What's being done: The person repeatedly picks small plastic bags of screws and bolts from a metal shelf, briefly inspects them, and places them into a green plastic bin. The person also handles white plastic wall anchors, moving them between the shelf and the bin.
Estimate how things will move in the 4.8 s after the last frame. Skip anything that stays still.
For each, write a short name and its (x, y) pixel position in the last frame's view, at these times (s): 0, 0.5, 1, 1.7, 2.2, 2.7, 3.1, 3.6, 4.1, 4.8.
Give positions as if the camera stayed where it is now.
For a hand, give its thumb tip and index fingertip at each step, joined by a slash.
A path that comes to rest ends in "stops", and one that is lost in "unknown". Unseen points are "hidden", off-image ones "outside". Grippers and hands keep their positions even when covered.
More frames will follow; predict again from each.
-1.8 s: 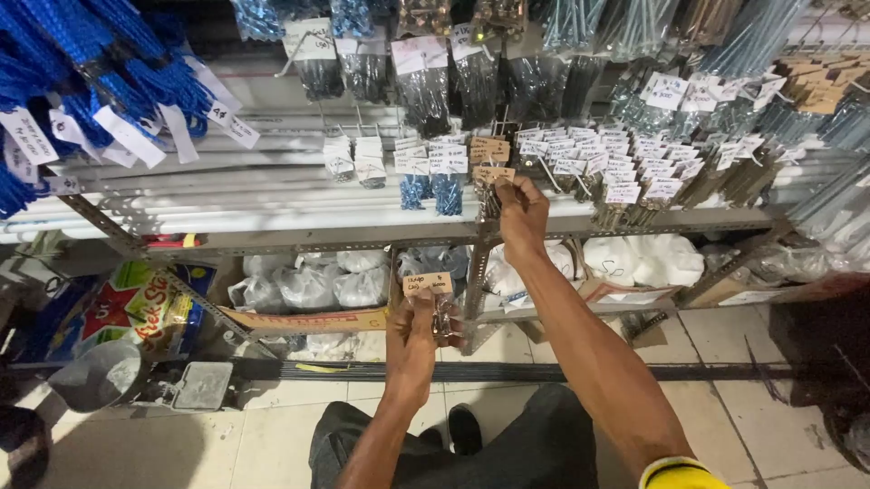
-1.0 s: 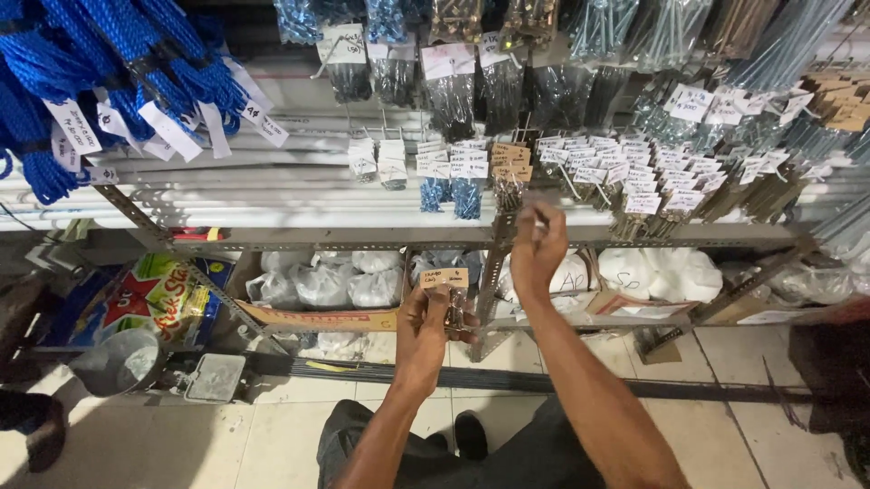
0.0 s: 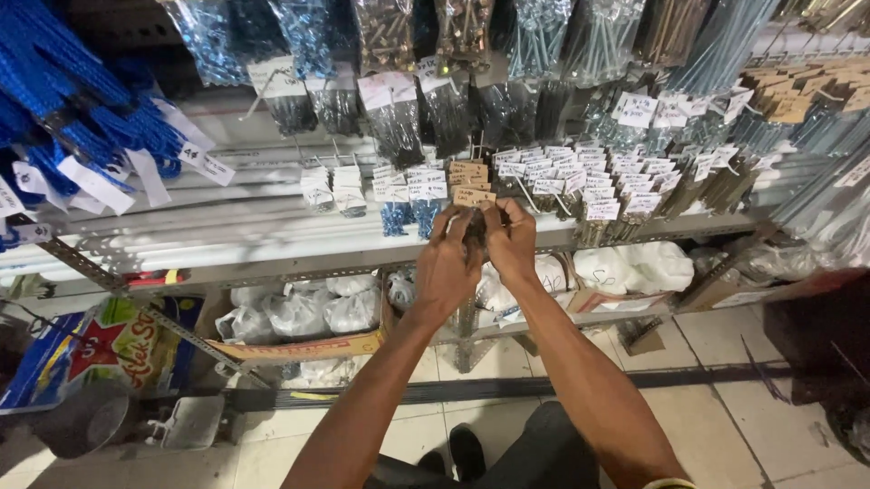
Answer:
left hand: (473, 247)/(473, 217) (472, 237)/(473, 205) (478, 236)/(469, 201) (465, 271)/(470, 229) (546, 342)/(569, 318) outside outside outside outside outside
right hand: (484, 202)/(479, 211) (489, 210)/(496, 197) (487, 214)/(479, 192) (488, 238)/(484, 214) (622, 350)/(602, 333) unknown

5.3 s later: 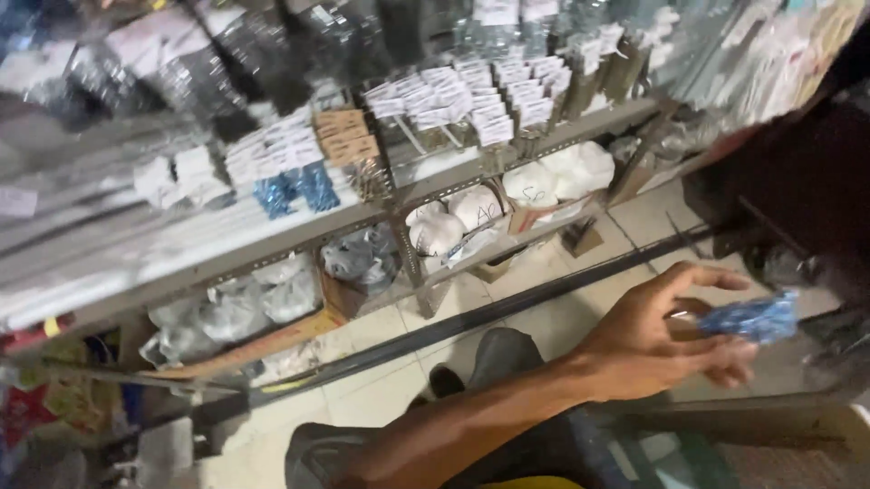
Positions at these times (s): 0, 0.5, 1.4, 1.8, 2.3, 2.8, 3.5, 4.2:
bag of blue screws with brown card label: (748, 321) (536, 346) (383, 339) (332, 336) (331, 226) (336, 213) (333, 244) (314, 260)
bag of bronze screws with brown card label: hidden hidden (319, 363) (331, 294) (342, 184) (345, 177) (340, 184) (332, 188)
left hand: (741, 360)/(748, 293) (562, 362)/(558, 318) (299, 318)/(363, 326) (315, 308)/(318, 296) (357, 209)/(338, 205) (358, 199)/(341, 192) (336, 221)/(337, 227) (290, 248)/(309, 230)

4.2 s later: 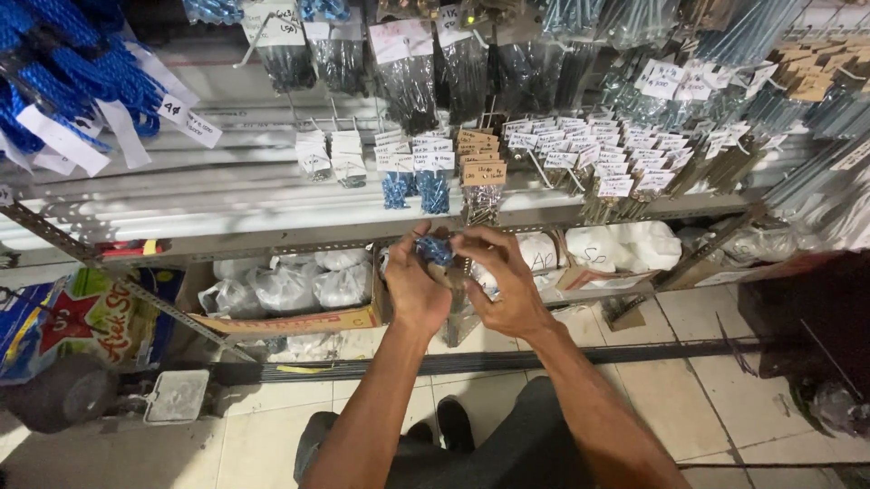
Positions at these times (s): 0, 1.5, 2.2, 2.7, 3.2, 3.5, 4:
bag of blue screws with brown card label: (434, 251) (427, 196) (429, 195) (430, 192) (431, 189) (426, 187) (436, 192)
left hand: (408, 236)/(426, 224) (427, 185)/(427, 209) (428, 188)/(429, 205) (427, 186)/(431, 204) (428, 187)/(425, 203) (424, 192)/(416, 210) (441, 230)/(406, 243)
right hand: (465, 274)/(455, 246) (441, 174)/(436, 172) (443, 176)/(437, 175) (442, 174)/(437, 169) (442, 170)/(440, 168) (443, 165)/(440, 165) (489, 238)/(498, 218)

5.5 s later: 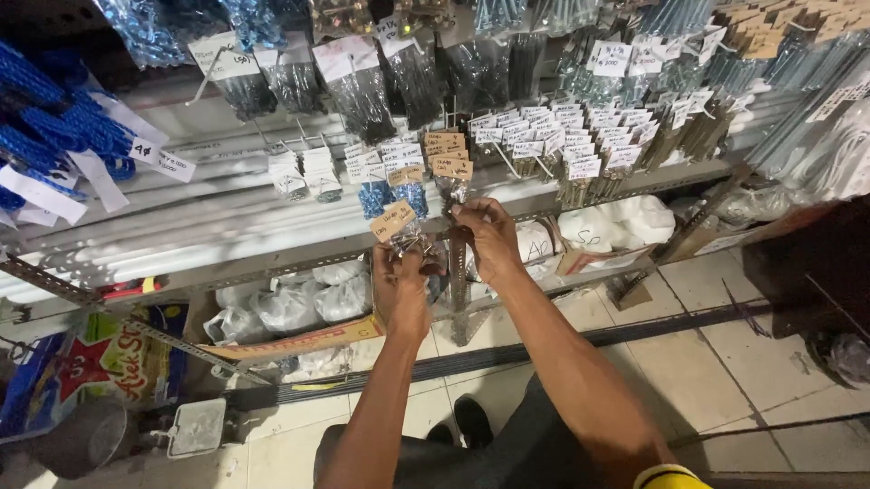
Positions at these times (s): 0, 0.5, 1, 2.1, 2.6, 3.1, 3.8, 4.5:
bag of bronze screws with brown card label: (454, 187) (457, 196) (537, 267) hidden hidden hidden hidden hidden
bag of bronze screws with brown card label: (402, 235) (407, 243) (513, 258) hidden hidden hidden hidden hidden
left hand: (415, 252)/(405, 254) (421, 256)/(408, 256) (502, 268)/(500, 258) outside/(856, 484) (593, 371)/(611, 359) (421, 271)/(426, 264) (383, 236)/(387, 235) (411, 201)/(406, 204)
right hand: (450, 209)/(463, 204) (463, 215)/(470, 203) (544, 286)/(545, 273) unknown

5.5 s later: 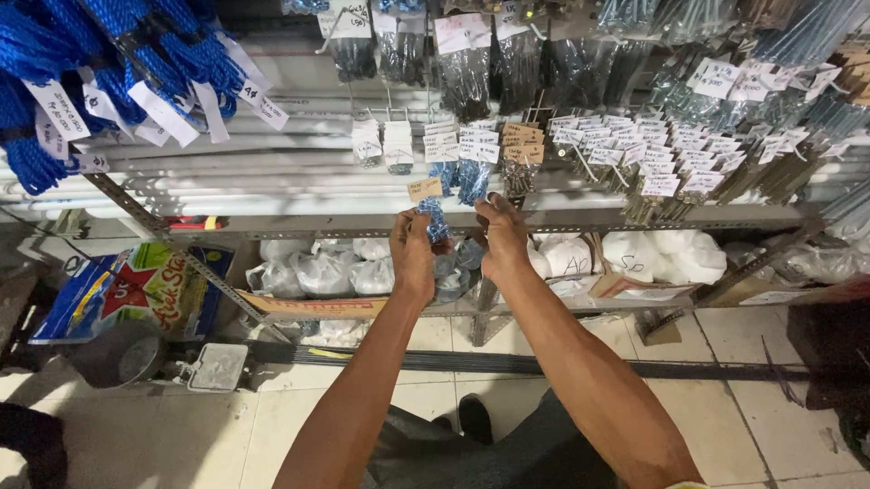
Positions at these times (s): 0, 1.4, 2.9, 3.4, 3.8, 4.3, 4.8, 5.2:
bag of blue screws with brown card label: (431, 211) (438, 218) outside hidden hidden hidden hidden hidden
bag of blue screws with wide white label: (474, 174) (484, 189) outside hidden hidden hidden hidden hidden
left hand: (431, 213)/(430, 221) (437, 224)/(430, 229) outside unknown
right hand: (475, 200)/(488, 195) (487, 204)/(495, 204) outside unknown

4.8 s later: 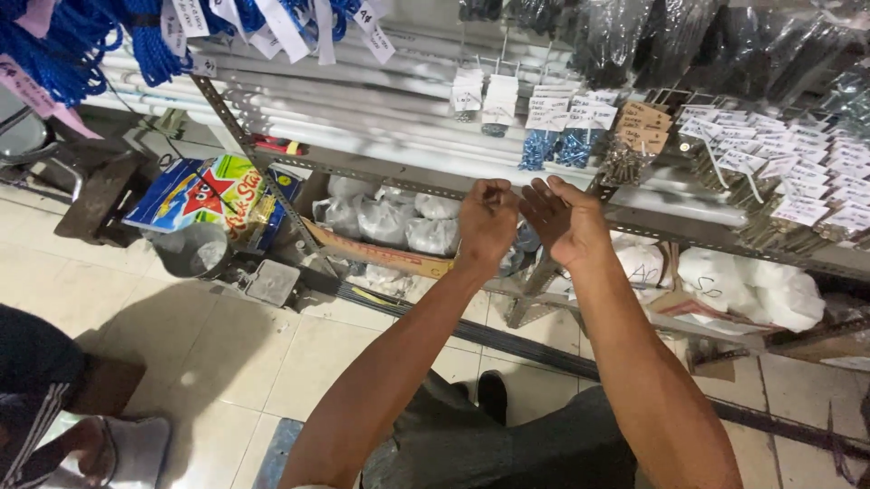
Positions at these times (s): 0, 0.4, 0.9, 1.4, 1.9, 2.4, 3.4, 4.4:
small bag of blue screws with white label: (540, 140) (540, 140) (543, 139) (534, 149) (523, 163) (517, 170) (514, 267) (680, 341)
bag of blue screws with wide white label: (580, 139) (580, 139) (580, 139) (580, 139) (576, 141) (577, 149) (558, 280) (792, 402)
left hand: (508, 196)/(512, 191) (518, 179)/(506, 162) (534, 164)/(531, 162) (542, 166)/(521, 159) (534, 180)/(526, 167) (527, 191)/(513, 172) (504, 268)/(503, 255) (681, 351)/(661, 335)
right hand: (549, 185)/(550, 181) (543, 174)/(545, 172) (547, 178)/(544, 171) (572, 184)/(568, 175) (577, 165)/(577, 169) (573, 165)/(579, 168) (567, 296)/(567, 291) (756, 405)/(772, 421)

